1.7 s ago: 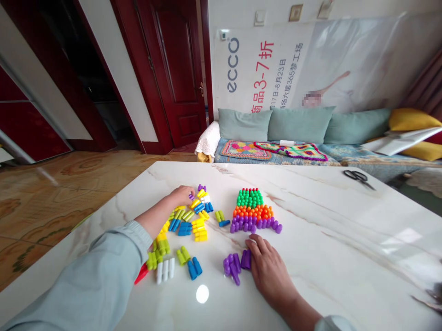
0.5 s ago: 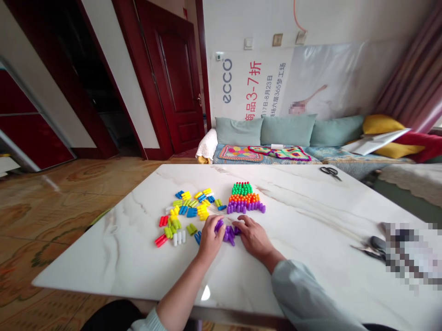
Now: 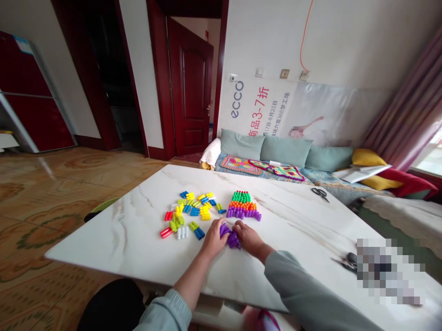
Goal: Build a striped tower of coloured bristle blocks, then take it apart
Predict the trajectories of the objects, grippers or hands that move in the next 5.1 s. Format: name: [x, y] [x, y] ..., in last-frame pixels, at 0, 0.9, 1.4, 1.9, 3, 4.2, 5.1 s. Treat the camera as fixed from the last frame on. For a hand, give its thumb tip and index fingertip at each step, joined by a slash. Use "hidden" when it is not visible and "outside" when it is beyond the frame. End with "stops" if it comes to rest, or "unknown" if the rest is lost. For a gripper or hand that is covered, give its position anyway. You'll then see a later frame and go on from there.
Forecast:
purple block: [235, 234] [250, 215] [248, 212] [244, 213] stops
purple block: [233, 241] [233, 241] [233, 241] [233, 241] [232, 255] [257, 223] [253, 224]
right hand: [237, 233]/[233, 230] [254, 217]/[251, 217] [250, 215]/[249, 215] [249, 222]/[246, 220] [235, 252]/[235, 236] [259, 217]/[259, 223] [252, 229]/[253, 226]

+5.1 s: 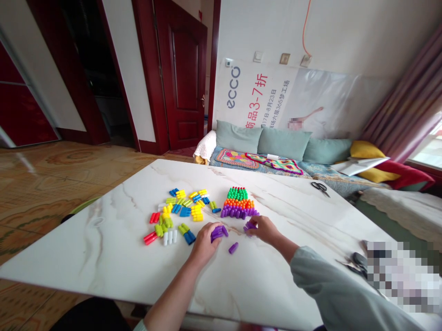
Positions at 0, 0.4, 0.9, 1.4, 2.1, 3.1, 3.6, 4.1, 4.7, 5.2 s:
single purple peg block: [233, 247] [233, 247] [233, 247] [233, 247] [233, 247] [235, 248] [243, 224] [233, 223] [231, 217] [232, 215]
right hand: [249, 231]/[250, 227] [253, 223]/[252, 221] [256, 224]/[259, 223] [253, 232]/[252, 228] [251, 230]/[249, 222] [235, 253]/[232, 248] [243, 227]/[240, 225] [235, 223]/[238, 223] [231, 229]/[227, 224] [225, 231]/[227, 226]

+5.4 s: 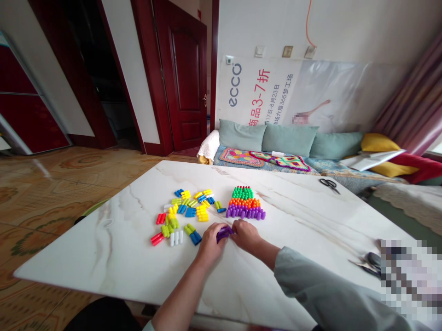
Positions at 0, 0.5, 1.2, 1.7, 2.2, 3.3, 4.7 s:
bunch of purple blocks: [224, 233] [222, 233] [222, 233] [222, 233] [224, 230] [256, 220] [249, 217]
small purple block: [231, 231] [254, 220] [241, 219] [240, 217] stops
left hand: [223, 238]/[228, 226] [223, 239]/[228, 226] [223, 239]/[228, 226] [223, 238]/[227, 225] [226, 237]/[226, 221] [224, 238]/[229, 228] [222, 229]/[225, 231]
right hand: [234, 234]/[234, 232] [257, 221]/[253, 222] [244, 222]/[243, 216] [243, 229]/[238, 223] [230, 233]/[226, 228] [262, 221]/[264, 225] [249, 219]/[247, 219]

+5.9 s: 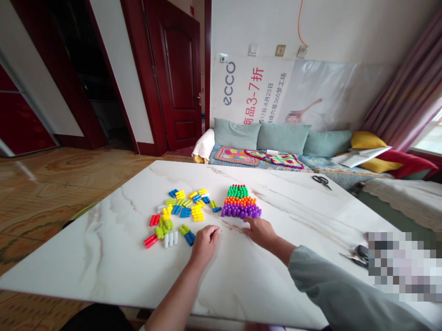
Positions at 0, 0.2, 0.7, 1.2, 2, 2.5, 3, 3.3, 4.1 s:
yellow block: [198, 218] [198, 218] [198, 218] [198, 218] [199, 215] [210, 224] [227, 245] stops
yellow block: [197, 211] [197, 211] [197, 211] [197, 211] [199, 208] [205, 217] [207, 225] stops
left hand: [218, 230]/[221, 233] [218, 230]/[221, 233] [218, 230]/[222, 233] [218, 230]/[222, 234] [201, 219]/[203, 203] [210, 221]/[211, 207] [188, 189]/[184, 190] unknown
right hand: [246, 228]/[246, 222] [256, 226]/[258, 229] [260, 227]/[258, 221] [240, 235]/[242, 239] stops

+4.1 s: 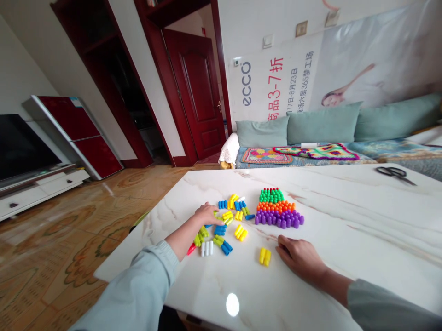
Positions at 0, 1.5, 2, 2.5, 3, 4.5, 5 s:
lime green block: [215, 215] [236, 217] [252, 224] [266, 231] [263, 229] [257, 222] [257, 222]
lime green block: hidden [225, 235] [244, 247] [246, 246] [246, 247] [248, 246] [256, 243]
left hand: [223, 225]/[219, 211] [229, 211]/[237, 214] [249, 224]/[251, 218] [247, 221]/[251, 220] [246, 221]/[252, 224] [246, 221]/[252, 223] [255, 226]/[258, 226]
right hand: [280, 247]/[283, 251] [276, 265]/[281, 270] [262, 231]/[259, 229] [274, 232]/[274, 234] [271, 239]/[275, 242] [251, 249]/[252, 249] [262, 241]/[257, 237]

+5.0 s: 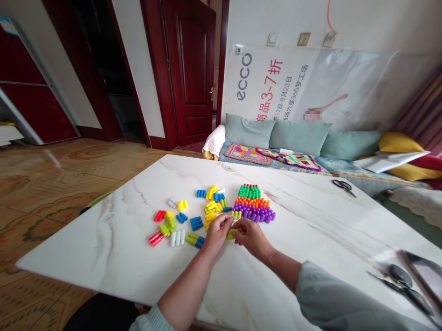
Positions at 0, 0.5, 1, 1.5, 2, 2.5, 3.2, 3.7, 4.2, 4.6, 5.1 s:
lime green block: [231, 234] [248, 226] [247, 222] [244, 217] stops
lime green block: [211, 207] [211, 207] [211, 207] [211, 207] [211, 207] [211, 207] [211, 205] [215, 202] [219, 198] [222, 194] [237, 233]
small lime green block: [224, 204] [224, 204] [224, 204] [224, 204] [224, 204] [224, 204] [224, 204] [224, 204] [224, 205] [227, 195] [243, 229]
left hand: [234, 219]/[236, 219] [232, 217]/[235, 219] [232, 218]/[235, 219] [232, 218]/[234, 219] [225, 218]/[231, 214] [208, 208]/[215, 205] [210, 211]/[212, 205] [224, 200]/[226, 203] [219, 203]/[226, 205] [222, 200]/[226, 195] [241, 238]/[245, 228]
right hand: [237, 233]/[233, 229] [251, 224]/[249, 220] [249, 238]/[246, 232] [247, 235]/[244, 228] [244, 238]/[243, 240] [245, 237]/[244, 240] [245, 238]/[243, 239] [246, 238]/[243, 240] [245, 238]/[244, 240] [245, 238]/[243, 239] [245, 238]/[246, 232]

